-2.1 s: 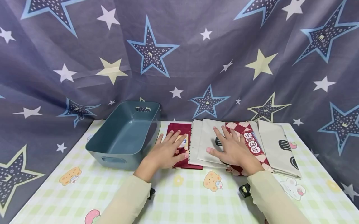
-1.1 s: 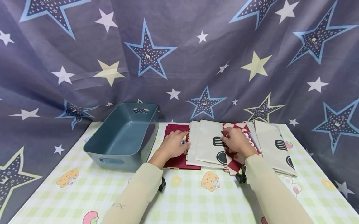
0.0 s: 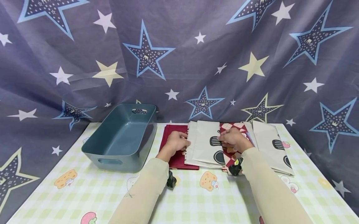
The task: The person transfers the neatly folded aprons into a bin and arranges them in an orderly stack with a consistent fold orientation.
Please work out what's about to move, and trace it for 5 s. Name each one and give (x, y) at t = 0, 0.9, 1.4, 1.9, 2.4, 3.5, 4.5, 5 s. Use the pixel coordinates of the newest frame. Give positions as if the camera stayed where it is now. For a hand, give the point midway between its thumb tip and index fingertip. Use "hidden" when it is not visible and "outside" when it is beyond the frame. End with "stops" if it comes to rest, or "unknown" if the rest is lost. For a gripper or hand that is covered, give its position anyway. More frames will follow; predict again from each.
cream folded apron with black utensil print: (205, 144) (202, 139) (198, 130) (191, 121) (178, 117) (137, 123) (122, 128) (122, 131)
left hand: (185, 140) (183, 134) (178, 127) (169, 118) (156, 112) (118, 115) (106, 118) (105, 119)
right hand: (214, 137) (212, 131) (208, 122) (202, 113) (191, 107) (154, 113) (139, 113) (142, 114)

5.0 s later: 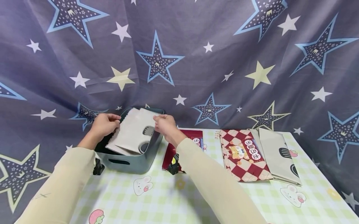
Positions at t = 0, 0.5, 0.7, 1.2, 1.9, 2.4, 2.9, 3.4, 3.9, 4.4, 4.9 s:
cream folded apron with black utensil print: (135, 131) (134, 142) stops
left hand: (117, 121) (117, 121) (118, 122) (128, 122) (148, 121) (162, 123) (173, 130) (174, 140) (173, 147) (174, 149) (178, 150)
right hand: (151, 117) (156, 117) (158, 118) (172, 118) (191, 125) (197, 133) (197, 139) (194, 143) (193, 144) (192, 149) (196, 149)

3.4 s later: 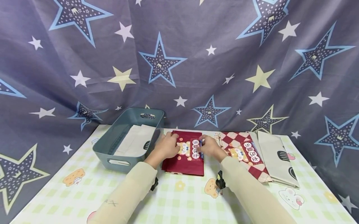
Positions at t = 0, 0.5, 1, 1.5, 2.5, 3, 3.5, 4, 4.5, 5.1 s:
dark red folded apron with cartoon dog: (185, 151) (185, 151) (185, 152) (188, 153) (191, 153) (192, 154) (193, 153) (195, 152) (196, 148) (197, 138)
left hand: (174, 141) (173, 149) (174, 151) (177, 151) (174, 144) (173, 144) (175, 144) (178, 142) (179, 137) (178, 128)
right hand: (194, 145) (193, 146) (192, 151) (196, 151) (203, 147) (203, 147) (203, 145) (202, 144) (203, 138) (205, 129)

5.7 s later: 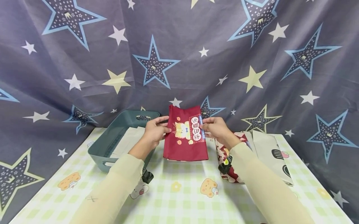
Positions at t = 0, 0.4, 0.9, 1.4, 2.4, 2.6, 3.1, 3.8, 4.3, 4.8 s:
dark red folded apron with cartoon dog: (186, 133) (177, 132) (163, 132) (151, 129) (130, 127) (129, 127) (128, 131) (132, 144) stops
left hand: (166, 123) (157, 121) (143, 119) (133, 115) (116, 112) (115, 114) (116, 117) (117, 121) (122, 121) (136, 124)
right hand: (196, 124) (189, 124) (177, 125) (166, 120) (149, 117) (149, 117) (150, 121) (153, 120) (157, 119) (171, 123)

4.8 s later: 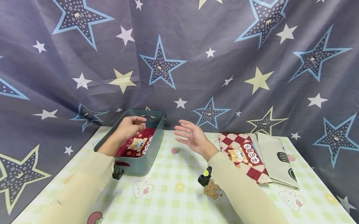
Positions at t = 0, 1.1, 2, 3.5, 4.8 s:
left hand: (142, 124) (183, 136) (194, 144) (217, 153) (219, 151)
right hand: (176, 123) (218, 133) (245, 144) (247, 150) (244, 149)

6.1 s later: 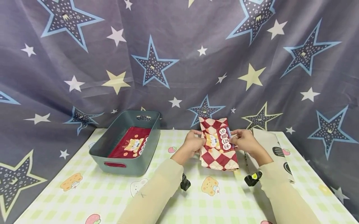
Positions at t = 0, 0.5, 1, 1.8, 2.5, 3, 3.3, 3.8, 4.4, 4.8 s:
red and cream checkered folded apron: (218, 144) (206, 140) (198, 134) (179, 126) (158, 126) (143, 125) (137, 125) (132, 127) (131, 131) (132, 141)
left hand: (199, 138) (188, 134) (179, 128) (161, 120) (141, 119) (127, 119) (122, 117) (117, 121) (117, 126) (113, 126)
right hand: (224, 136) (214, 134) (206, 128) (189, 121) (171, 122) (156, 121) (151, 122) (147, 129) stops

